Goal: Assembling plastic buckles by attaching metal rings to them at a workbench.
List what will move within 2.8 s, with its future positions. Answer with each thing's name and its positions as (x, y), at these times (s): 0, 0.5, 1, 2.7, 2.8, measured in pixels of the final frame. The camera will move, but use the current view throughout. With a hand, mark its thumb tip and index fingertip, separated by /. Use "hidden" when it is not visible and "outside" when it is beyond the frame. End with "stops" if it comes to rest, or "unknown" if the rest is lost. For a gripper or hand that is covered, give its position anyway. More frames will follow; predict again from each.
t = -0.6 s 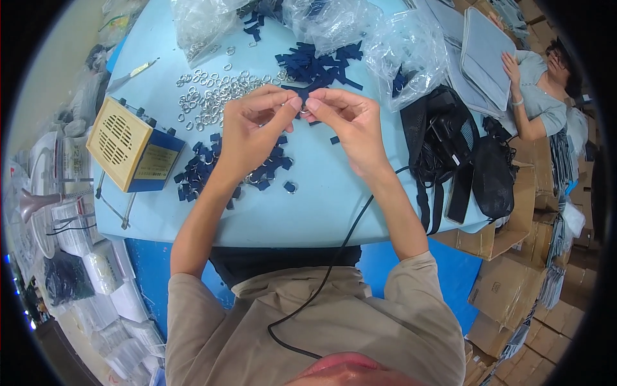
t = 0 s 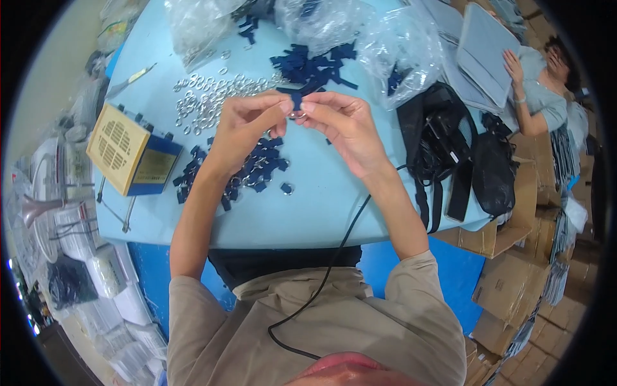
navy fabric loop with metal ring: (297, 107) (289, 115) (272, 113) (298, 142) (298, 142)
left hand: (288, 109)/(296, 109) (290, 105)/(294, 105) (275, 92)/(275, 92) (289, 100)/(290, 94) (290, 102)/(291, 96)
right hand: (310, 106)/(302, 99) (393, 70)/(399, 57) (315, 76)/(317, 58) (305, 97)/(301, 81) (303, 99)/(299, 82)

